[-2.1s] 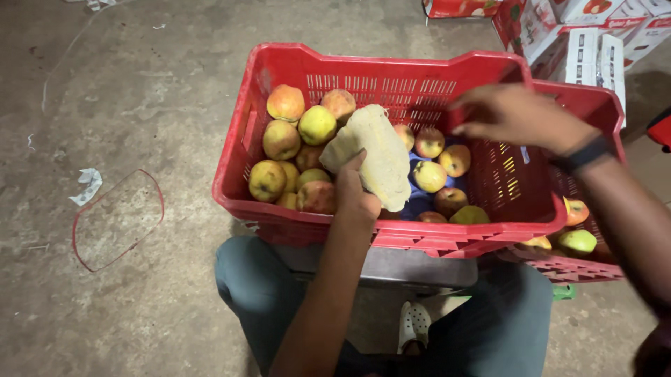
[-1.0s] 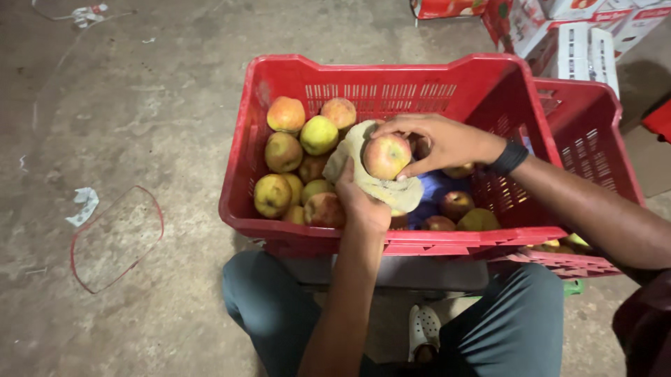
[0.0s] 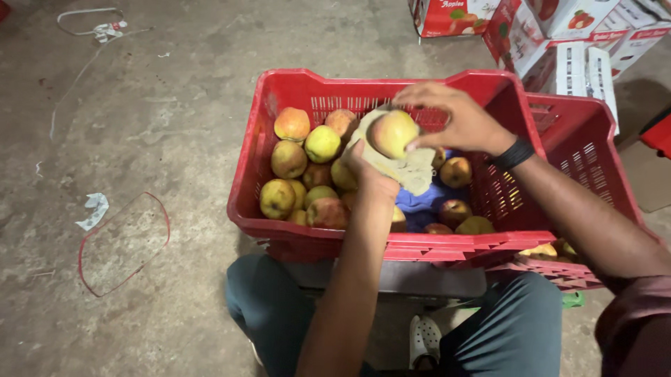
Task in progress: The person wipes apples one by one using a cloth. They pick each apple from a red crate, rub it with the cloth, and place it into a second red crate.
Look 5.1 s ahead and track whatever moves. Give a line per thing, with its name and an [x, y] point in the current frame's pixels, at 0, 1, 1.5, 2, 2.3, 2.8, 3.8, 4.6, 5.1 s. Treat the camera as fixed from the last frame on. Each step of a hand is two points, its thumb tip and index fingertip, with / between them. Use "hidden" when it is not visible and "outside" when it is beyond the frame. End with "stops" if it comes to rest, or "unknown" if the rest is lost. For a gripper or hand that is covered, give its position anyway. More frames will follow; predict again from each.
pale beige cloth: [396, 164] [390, 153] [392, 155] [386, 160] [382, 156] [383, 138] [390, 159] [391, 165] [405, 169]
yellow apple with red blush: [394, 134] [399, 124] [401, 130] [392, 143] [394, 135] [400, 149] [399, 131] [400, 142] [411, 132]
left hand: [357, 139]/[381, 117] [349, 135]/[373, 105] [352, 134]/[376, 105] [350, 135]/[384, 109] [346, 133]/[370, 107] [350, 136]/[377, 111] [352, 140]/[375, 113] [357, 138]/[378, 114] [374, 142]/[396, 127]
right hand: [410, 152]/[395, 108] [400, 149]/[394, 101] [409, 120]/[404, 99] [411, 161]/[388, 120] [403, 161]/[391, 109] [405, 156]/[391, 127] [406, 141]/[394, 101] [409, 166]/[390, 118] [418, 153]/[408, 109]

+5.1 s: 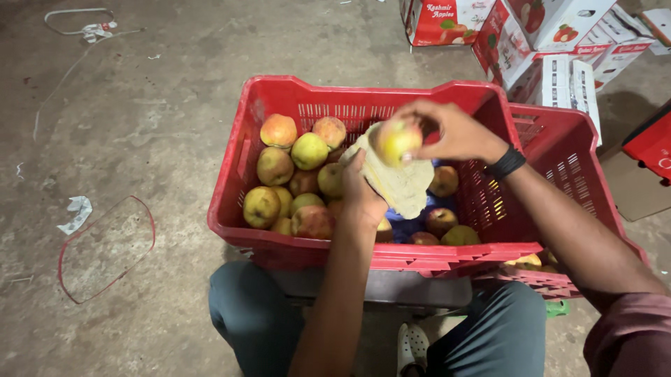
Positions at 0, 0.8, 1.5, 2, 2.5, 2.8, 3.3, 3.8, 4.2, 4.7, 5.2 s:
pale beige cloth: [394, 177] [378, 184] [383, 186] [382, 188] [389, 187] [388, 174] [391, 185] [391, 182] [385, 178] [378, 191] [382, 193]
yellow apple with red blush: [397, 141] [390, 165] [385, 157] [388, 166] [381, 159] [383, 131] [380, 158] [379, 156] [381, 147] [383, 168] [381, 167]
left hand: [363, 151]/[385, 135] [347, 157]/[367, 134] [348, 153]/[370, 133] [351, 151]/[373, 131] [349, 155]/[371, 138] [349, 152]/[369, 130] [349, 154]/[374, 135] [342, 155]/[372, 128] [345, 156]/[364, 134] [347, 160]/[366, 139] [347, 159]/[371, 141]
right hand: [405, 162]/[396, 118] [403, 183]/[378, 140] [391, 180]/[373, 136] [403, 184]/[381, 141] [404, 176]/[382, 131] [396, 163]/[390, 108] [403, 170]/[389, 138] [401, 163]/[393, 137] [389, 171]/[378, 124] [391, 191]/[366, 145] [389, 193]/[361, 139]

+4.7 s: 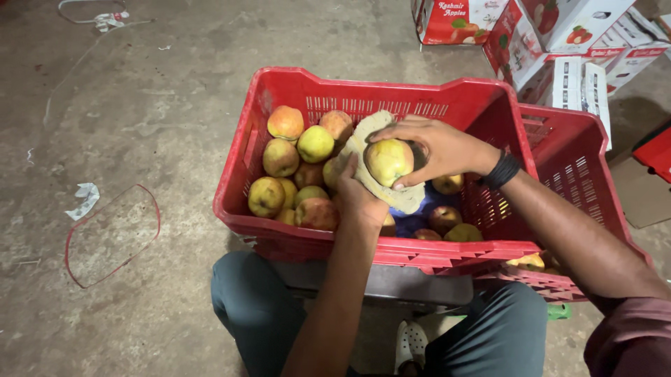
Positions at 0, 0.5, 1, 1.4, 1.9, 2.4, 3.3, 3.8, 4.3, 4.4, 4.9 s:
pale beige cloth: [383, 185] [387, 187] [392, 185] [395, 179] [394, 174] [398, 178] [401, 189] [406, 194] [403, 182] [404, 181] [400, 186]
yellow apple with red blush: [389, 161] [387, 161] [390, 153] [381, 140] [391, 129] [390, 141] [397, 156] [390, 160] [394, 139] [395, 136] [392, 148]
left hand: [353, 153]/[373, 133] [353, 152]/[377, 134] [350, 151]/[370, 133] [351, 150]/[369, 131] [350, 149]/[374, 129] [350, 150]/[372, 127] [356, 149]/[384, 132] [363, 148]/[387, 135] [362, 146]/[388, 132] [362, 147]/[391, 133] [360, 145]/[385, 127]
right hand: [397, 184]/[373, 137] [395, 185]/[368, 131] [396, 179]/[376, 120] [385, 172]/[371, 118] [390, 169]/[378, 110] [395, 172]/[381, 120] [414, 183]/[381, 131] [400, 185]/[380, 132] [397, 169]/[392, 120] [399, 163]/[397, 114] [406, 175]/[391, 125]

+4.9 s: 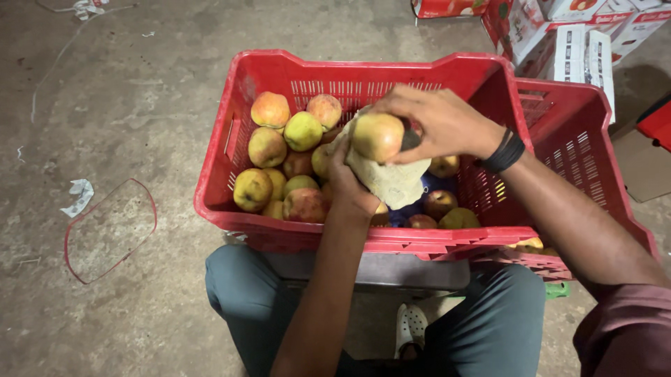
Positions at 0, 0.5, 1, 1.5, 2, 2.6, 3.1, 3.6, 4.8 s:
pale beige cloth: [388, 176] [386, 181] [368, 148] [373, 153] [330, 126] [344, 131] [379, 163] [389, 154] [377, 149]
yellow apple with red blush: [377, 137] [383, 152] [558, 81] hidden hidden hidden hidden hidden hidden
yellow-green apple with orange blush: hidden hidden hidden hidden [392, 140] [397, 167] [369, 141] [374, 131] [370, 124]
left hand: [346, 135]/[371, 114] [349, 138]/[378, 120] [331, 140]/[345, 122] [339, 142]/[353, 130] [298, 150]/[315, 122] [305, 148]/[320, 125] [323, 136]/[344, 113] [335, 115]/[363, 92] [327, 128]/[359, 99]
right hand: [392, 165]/[375, 113] [399, 174]/[374, 132] [554, 106]/[591, 68] [550, 166]/[556, 158] [411, 183]/[410, 161] [398, 175]/[380, 155] [396, 123]/[380, 93] [381, 140]/[360, 110] [380, 139]/[363, 103]

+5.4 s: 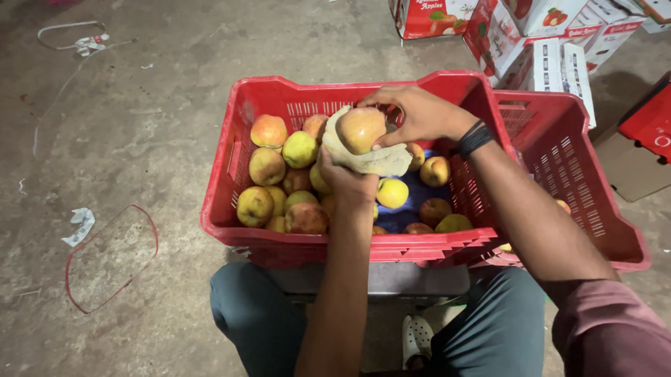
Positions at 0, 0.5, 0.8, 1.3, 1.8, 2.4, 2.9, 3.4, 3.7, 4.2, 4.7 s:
pale beige cloth: [368, 158] [367, 162] [371, 167] [372, 168] [382, 165] [343, 124] [340, 124] [354, 160] [346, 124] [338, 139] [353, 161]
yellow-green apple with orange blush: [362, 130] [358, 137] [359, 143] [356, 145] [356, 149] [351, 154] [352, 152] [358, 135] [360, 155] [357, 146] [355, 134]
left hand: [320, 144]/[345, 115] [325, 144]/[344, 118] [334, 147]/[348, 122] [334, 151]/[349, 128] [333, 145]/[350, 119] [322, 147]/[339, 121] [321, 148]/[337, 120] [318, 152]/[331, 118] [318, 147]/[337, 117] [316, 151]/[332, 120] [316, 145]/[320, 115]
right hand: [377, 148]/[363, 110] [373, 152]/[355, 113] [372, 162]/[351, 123] [364, 160]/[347, 123] [363, 148]/[345, 128] [357, 137]/[345, 135] [362, 168]/[352, 143] [365, 153]/[352, 113] [366, 151]/[349, 135] [367, 163]/[350, 132] [359, 152]/[352, 113]

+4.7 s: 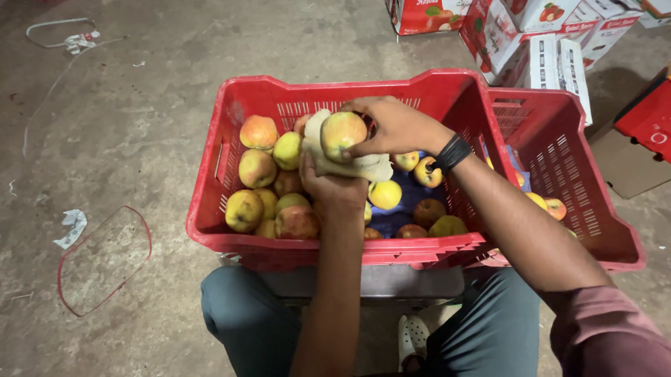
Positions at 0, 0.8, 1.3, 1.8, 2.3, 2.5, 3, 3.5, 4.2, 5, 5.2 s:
pale beige cloth: [342, 163] [347, 156] [360, 166] [374, 168] [373, 170] [367, 151] [363, 167] [351, 129] [342, 140] [368, 165] [367, 165]
yellow-green apple with orange blush: [344, 136] [347, 125] [348, 141] [361, 147] [351, 142] [355, 158] [340, 137] [351, 155] [368, 152] [349, 145] [346, 134]
left hand: [303, 148]/[307, 116] [306, 145]/[325, 114] [310, 148]/[333, 115] [320, 147]/[350, 121] [320, 152]/[338, 125] [319, 155]/[348, 133] [316, 150]/[334, 118] [308, 152]/[338, 120] [313, 145]/[338, 118] [315, 143]/[336, 116] [314, 147]/[334, 114]
right hand: [347, 156]/[340, 114] [351, 151]/[341, 101] [349, 134]/[341, 106] [346, 149]/[349, 130] [364, 163]/[339, 122] [360, 158]/[351, 141] [354, 160]/[333, 112] [354, 140]/[369, 149] [369, 154]/[366, 134] [351, 126]/[352, 121] [351, 147]/[342, 110]

